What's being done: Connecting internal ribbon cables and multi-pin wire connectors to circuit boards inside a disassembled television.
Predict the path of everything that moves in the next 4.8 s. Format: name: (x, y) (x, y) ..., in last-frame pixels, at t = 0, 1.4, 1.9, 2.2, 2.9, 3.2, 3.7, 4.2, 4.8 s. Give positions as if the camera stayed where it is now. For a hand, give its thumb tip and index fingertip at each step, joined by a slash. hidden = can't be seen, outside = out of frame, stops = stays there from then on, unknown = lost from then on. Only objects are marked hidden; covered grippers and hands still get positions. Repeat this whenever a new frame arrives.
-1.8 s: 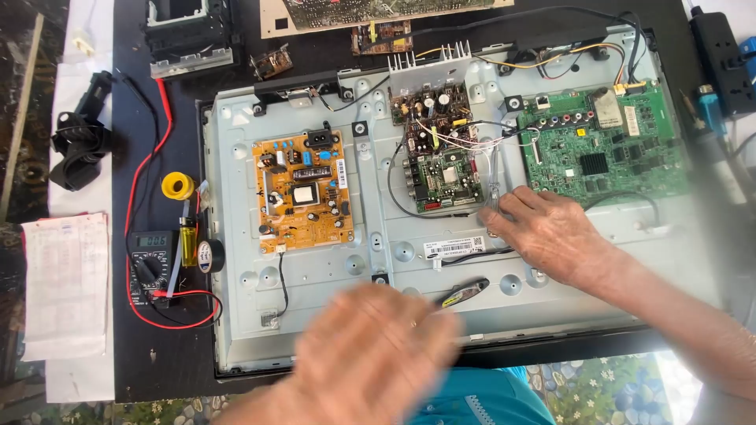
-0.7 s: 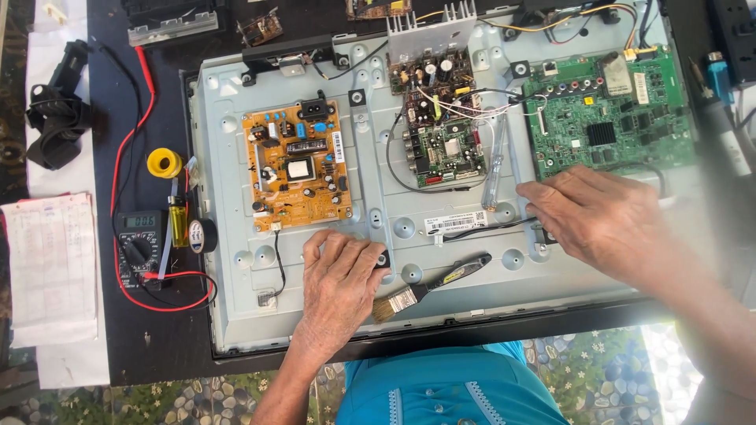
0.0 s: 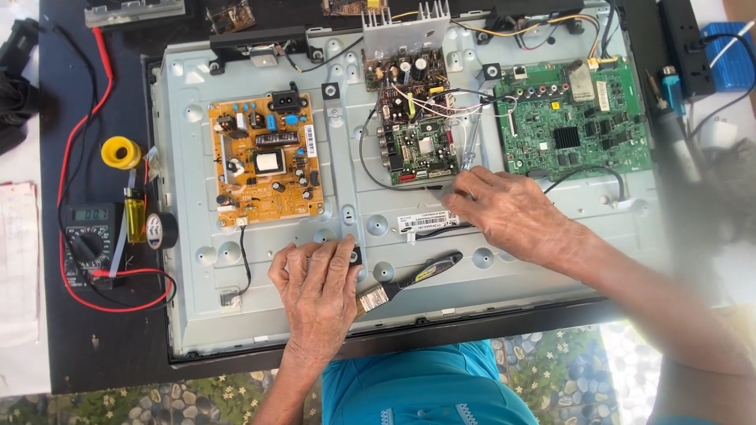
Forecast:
black cable with white multi-pin connectors: (526, 203) (470, 152) (447, 156) (445, 146) (434, 143) stops
left hand: (360, 258)/(350, 238) (295, 218)/(298, 200) (332, 192)/(330, 171) (328, 183)/(325, 167) (308, 195)/(303, 174) (309, 192)/(306, 176) stops
right hand: (493, 194)/(451, 197) (365, 170)/(371, 180) (339, 181)/(341, 188) (337, 175)/(338, 178) (330, 174)/(340, 173) (329, 175)/(337, 175) (328, 177)/(336, 174) (323, 179)/(333, 175) (318, 173)/(338, 176)

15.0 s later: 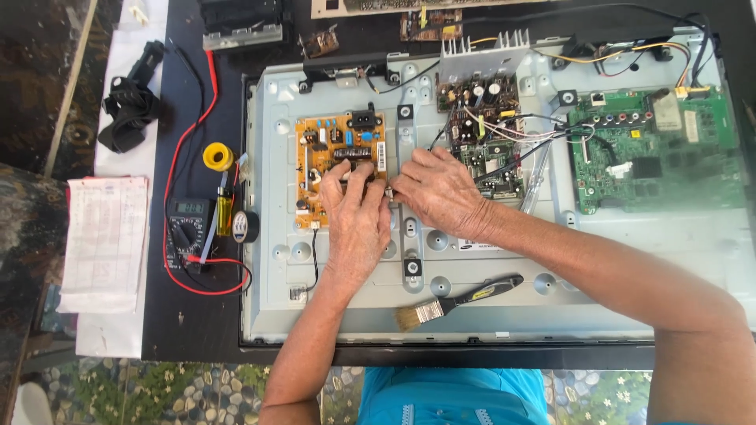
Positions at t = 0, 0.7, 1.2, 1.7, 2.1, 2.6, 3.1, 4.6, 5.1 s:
black cable with white multi-pin connectors: (497, 171) (498, 171) (497, 170) (497, 171) (523, 180) (543, 242) (487, 274) (492, 283) (524, 253)
left hand: (380, 198)/(382, 189) (381, 200)/(382, 188) (380, 199)/(381, 188) (381, 200)/(382, 189) (385, 199)/(383, 183) (420, 235)/(420, 210) (374, 224)/(369, 222) (389, 230)/(393, 227) (403, 247)/(404, 241)
right hand: (389, 194)/(404, 192) (388, 191)/(404, 195) (387, 191)/(408, 194) (392, 192)/(407, 194) (427, 197)/(428, 200) (442, 229)/(434, 224) (496, 284)/(475, 252) (525, 290)/(508, 282) (545, 266)/(537, 246)

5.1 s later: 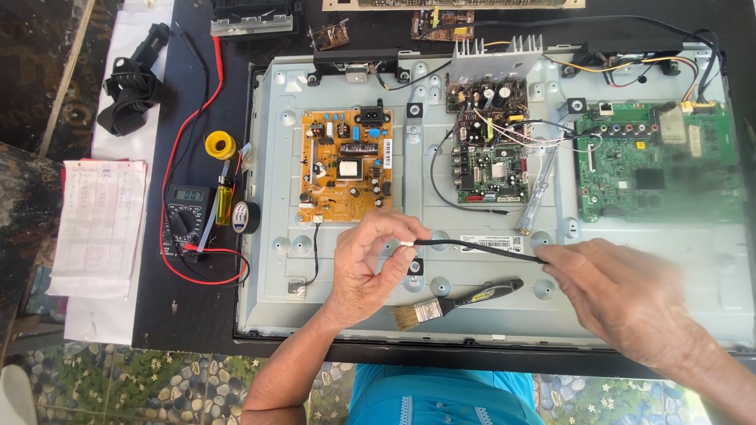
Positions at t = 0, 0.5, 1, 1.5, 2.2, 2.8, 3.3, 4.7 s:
black cable with white multi-pin connectors: (529, 259) (527, 257) (517, 256) (513, 244) (508, 227) (505, 224) (499, 227) (500, 231)
left hand: (410, 247)/(411, 240) (423, 237)/(420, 225) (430, 233)/(426, 221) (430, 218)/(440, 216) (406, 197)/(420, 195) (401, 195)/(416, 192) (397, 199)/(387, 181) (406, 201)/(403, 192)
right hand: (548, 272)/(540, 252) (551, 259)/(536, 251) (538, 260)/(523, 254) (535, 243)/(516, 239) (511, 237)/(504, 219) (601, 346)/(605, 347) (402, 209)/(399, 188) (543, 397)/(564, 372)

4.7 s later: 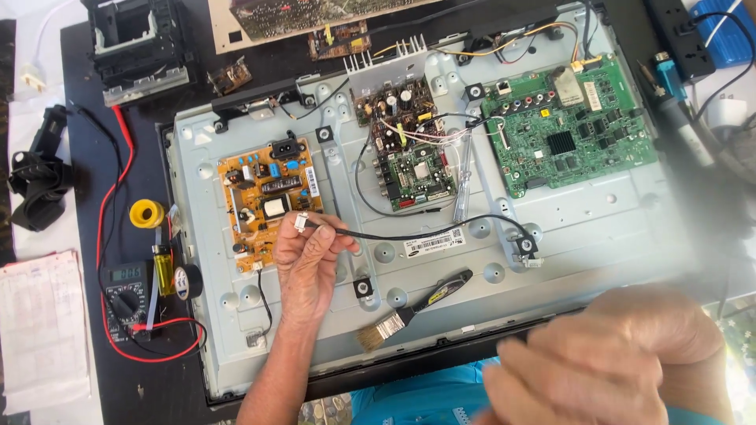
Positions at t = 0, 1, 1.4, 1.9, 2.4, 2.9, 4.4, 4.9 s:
black cable with white multi-pin connectors: (428, 235) (442, 227) (454, 226) (459, 232) (455, 230) (444, 196) (443, 211) (443, 225)
left hand: (329, 230)/(323, 222) (334, 228)/(329, 220) (336, 230)/(339, 221) (338, 233)/(342, 224) (343, 241)/(343, 226) (310, 234)/(311, 205) (329, 229)/(327, 214) (322, 230)/(325, 215)
right hand: (468, 411)/(490, 375) (378, 239)/(365, 231) (360, 240)/(349, 225) (379, 256)/(359, 254) (370, 252)/(343, 239) (347, 205)/(331, 202) (454, 216)/(441, 213) (456, 228)/(439, 228)

